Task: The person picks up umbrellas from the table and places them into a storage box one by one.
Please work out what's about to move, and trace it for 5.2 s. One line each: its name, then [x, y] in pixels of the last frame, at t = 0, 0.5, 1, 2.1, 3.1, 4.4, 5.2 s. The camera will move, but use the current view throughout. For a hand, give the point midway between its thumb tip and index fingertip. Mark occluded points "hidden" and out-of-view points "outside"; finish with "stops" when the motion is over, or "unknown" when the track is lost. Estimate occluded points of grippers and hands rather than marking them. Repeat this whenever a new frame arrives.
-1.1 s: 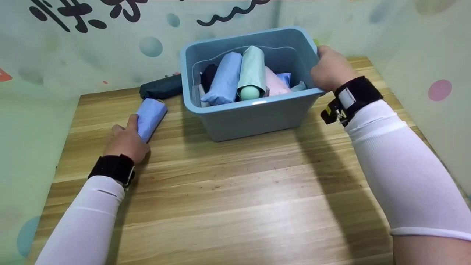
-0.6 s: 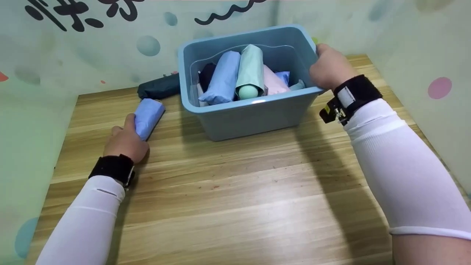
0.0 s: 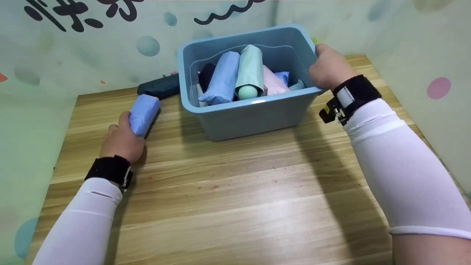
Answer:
blue folded umbrella: [143, 116] [131, 90] [165, 57] [220, 65] [222, 66] [202, 76] [202, 79]
left hand: [132, 119] [128, 95] [160, 66] [214, 63] [218, 66] [199, 60] [154, 97]
right hand: [314, 54] [314, 55] [315, 54] [315, 54] [315, 53] [314, 51] [329, 65]

